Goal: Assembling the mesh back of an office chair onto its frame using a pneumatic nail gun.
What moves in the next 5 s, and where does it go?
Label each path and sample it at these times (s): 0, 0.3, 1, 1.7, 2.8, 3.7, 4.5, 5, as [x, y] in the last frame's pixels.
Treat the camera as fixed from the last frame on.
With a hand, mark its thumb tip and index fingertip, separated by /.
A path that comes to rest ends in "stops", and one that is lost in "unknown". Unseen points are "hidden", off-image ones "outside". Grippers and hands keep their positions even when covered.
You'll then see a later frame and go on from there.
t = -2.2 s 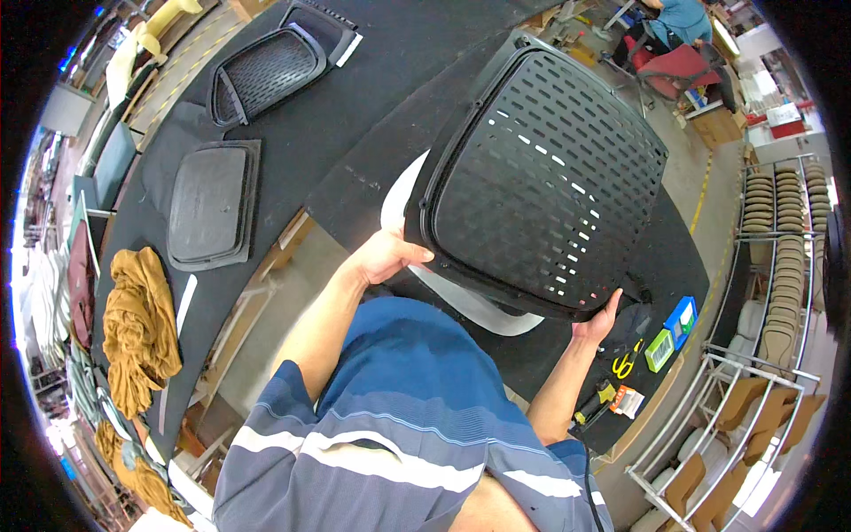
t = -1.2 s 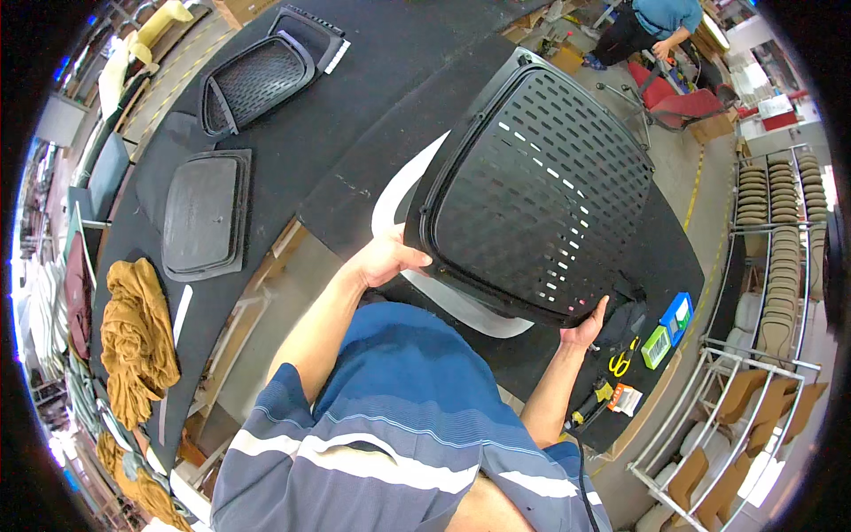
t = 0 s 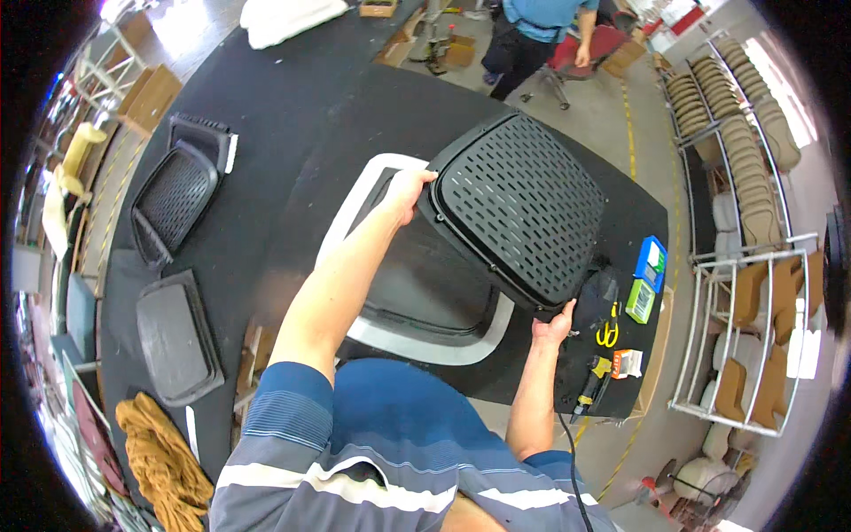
black perforated chair panel with mesh: [516, 210] [544, 208] [544, 205] [538, 196] stops
black perforated chair panel: [174, 199] [174, 199] [174, 199] [174, 199] [174, 199] [174, 199] [154, 211] [246, 219]
small black mesh piece with plastic strip: [150, 238] [150, 238] [150, 238] [150, 238] [150, 238] [129, 302] [132, 293] [135, 286]
left hand: [433, 173]/[439, 176] [472, 161]/[474, 169] [431, 214]/[432, 206] [309, 368]/[308, 361] [190, 293]/[191, 296] [159, 308]/[152, 310] [149, 259]/[148, 259] [235, 307]/[232, 305]
right hand: [576, 299]/[564, 283] [584, 303]/[574, 288] [557, 285]/[550, 282] [400, 317]/[399, 321] [428, 284]/[429, 302] [444, 292]/[446, 310] [422, 292]/[423, 310] [412, 277]/[402, 297]

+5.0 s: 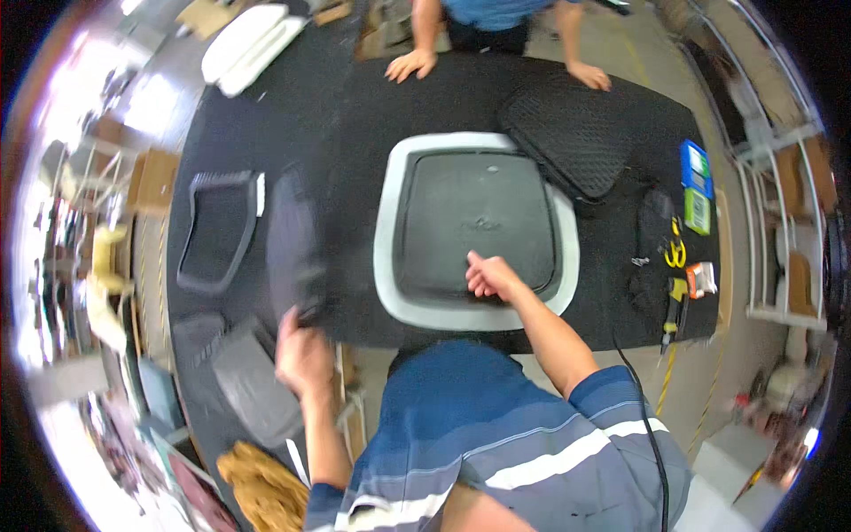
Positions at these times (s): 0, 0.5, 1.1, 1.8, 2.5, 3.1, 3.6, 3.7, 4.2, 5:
black perforated chair panel: [294, 246] [373, 277] [381, 272] [416, 222] [414, 233] [417, 246] [412, 236] [414, 230] [415, 220] [408, 243]
left hand: [307, 332]/[304, 332] [435, 336]/[428, 331] [340, 353]/[353, 346] [339, 328]/[351, 311] [331, 327]/[348, 310] [330, 328]/[349, 312] [331, 333]/[344, 313] [330, 332]/[344, 312] [327, 331]/[344, 309] [316, 336]/[335, 316]
right hand: [475, 253]/[470, 274] [455, 248]/[436, 262] [479, 245]/[454, 263] [551, 234]/[523, 240] [556, 230]/[531, 231] [551, 236]/[526, 234] [547, 243]/[528, 244] [549, 244]/[532, 245] [550, 246]/[529, 244] [513, 255]/[496, 257]

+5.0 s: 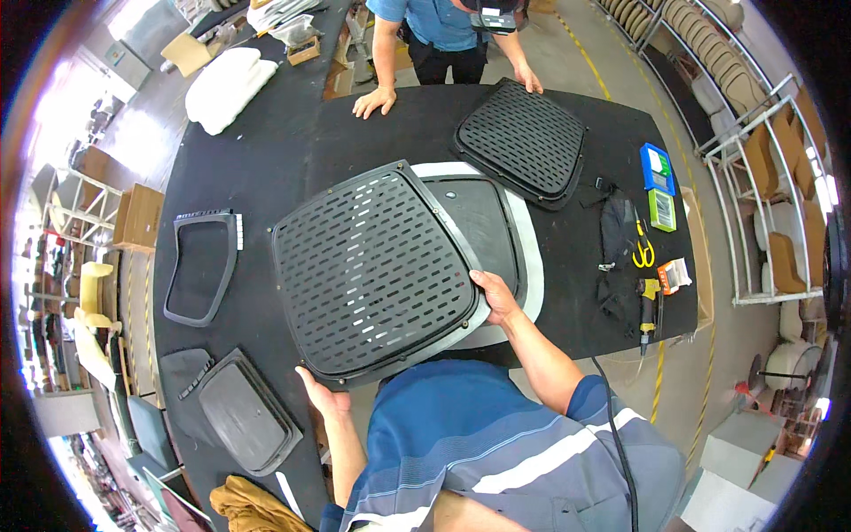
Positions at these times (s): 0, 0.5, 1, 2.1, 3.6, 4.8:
black perforated chair panel: [372, 270] [365, 272] [357, 268] [365, 269] [230, 331] [192, 298]
left hand: [298, 367]/[314, 347] [294, 371]/[309, 351] [294, 375]/[306, 354] [301, 367]/[316, 347] [244, 412]/[242, 393] [372, 391]/[372, 388]
right hand: [475, 272]/[459, 276] [469, 267]/[451, 277] [487, 247]/[442, 260] [490, 248]/[462, 260] [483, 276]/[476, 290] [543, 236]/[536, 235]

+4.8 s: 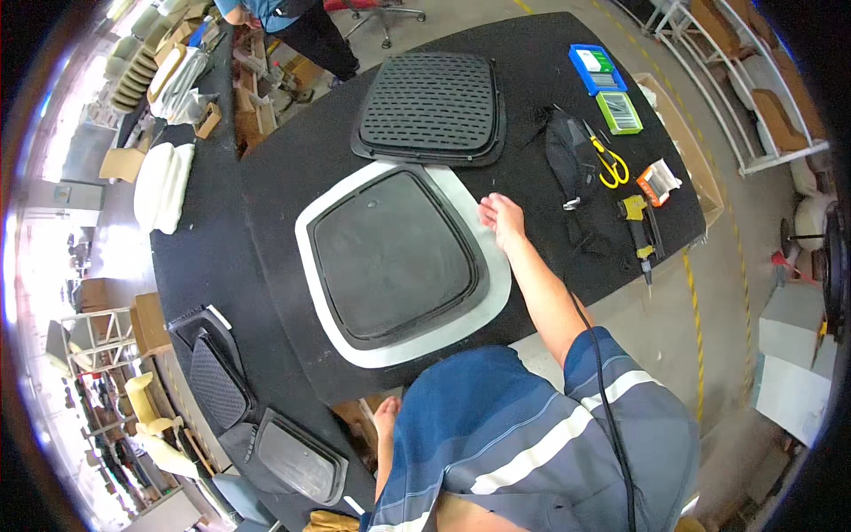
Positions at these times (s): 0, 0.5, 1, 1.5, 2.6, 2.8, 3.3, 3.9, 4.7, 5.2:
black perforated chair panel with mesh: [429, 106] [429, 104] [411, 108] [347, 271] [328, 290] [332, 284] [320, 294] [332, 299] [370, 311] [374, 266]
left hand: [394, 401]/[395, 397] [391, 407]/[393, 403] [355, 371]/[361, 365] [285, 363]/[310, 332] [294, 390]/[312, 359] [297, 387]/[319, 362] [308, 392]/[320, 370] [318, 392]/[331, 368] [320, 386]/[333, 376] [312, 339]/[327, 334]
right hand: [494, 197]/[488, 197] [495, 144]/[482, 147] [494, 150]/[472, 145] [510, 241]/[483, 245] [506, 240]/[475, 235] [504, 252]/[479, 241] [463, 313]/[439, 294] [452, 319]/[428, 296] [463, 306]/[448, 296] [469, 281]/[461, 275]

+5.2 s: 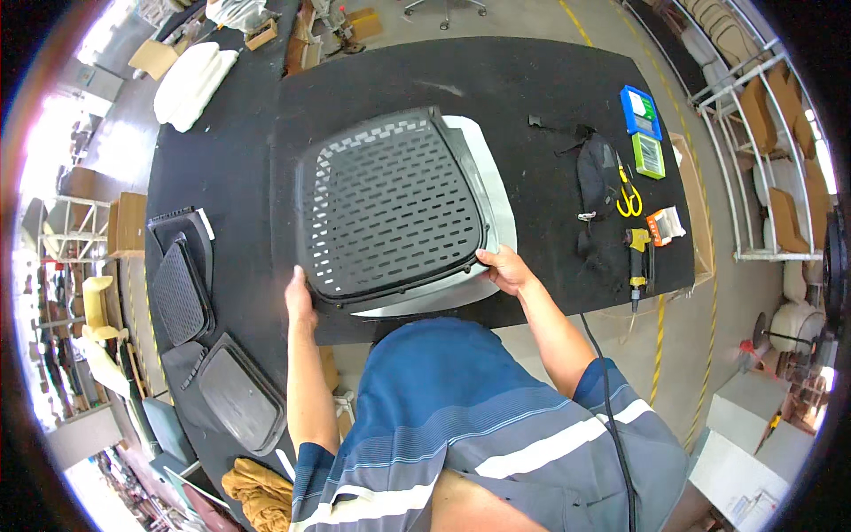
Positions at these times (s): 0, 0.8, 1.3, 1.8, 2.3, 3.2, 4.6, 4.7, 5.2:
black perforated chair panel with mesh: [391, 209] [405, 209] stops
left hand: [298, 269]/[313, 269] [339, 278]/[332, 273] [345, 287]/[343, 282] [348, 286]/[345, 283] [357, 213]/[339, 198] [362, 220]/[345, 204] [345, 277]/[343, 277] stops
right hand: [478, 251]/[469, 246] [491, 263]/[487, 273] [499, 258]/[497, 266] [503, 260]/[503, 268] [464, 194]/[477, 170] [466, 202]/[478, 178] [482, 243]/[496, 241] stops

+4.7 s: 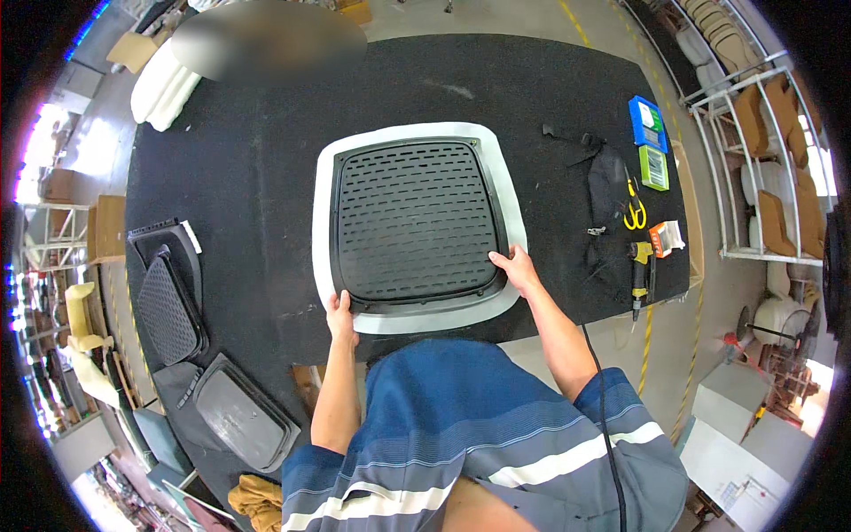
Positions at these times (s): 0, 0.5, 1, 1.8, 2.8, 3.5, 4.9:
left hand: [345, 292]/[342, 290] [346, 290]/[340, 288] [358, 367]/[352, 359] [483, 453]/[482, 451] [521, 474]/[517, 473] [491, 491]/[486, 491] [317, 448]/[308, 450]
right hand: [490, 255]/[502, 251] [492, 252]/[503, 250] [432, 247]/[441, 211] [473, 318]/[471, 312] [458, 311]/[467, 313] [454, 313]/[469, 318] unknown

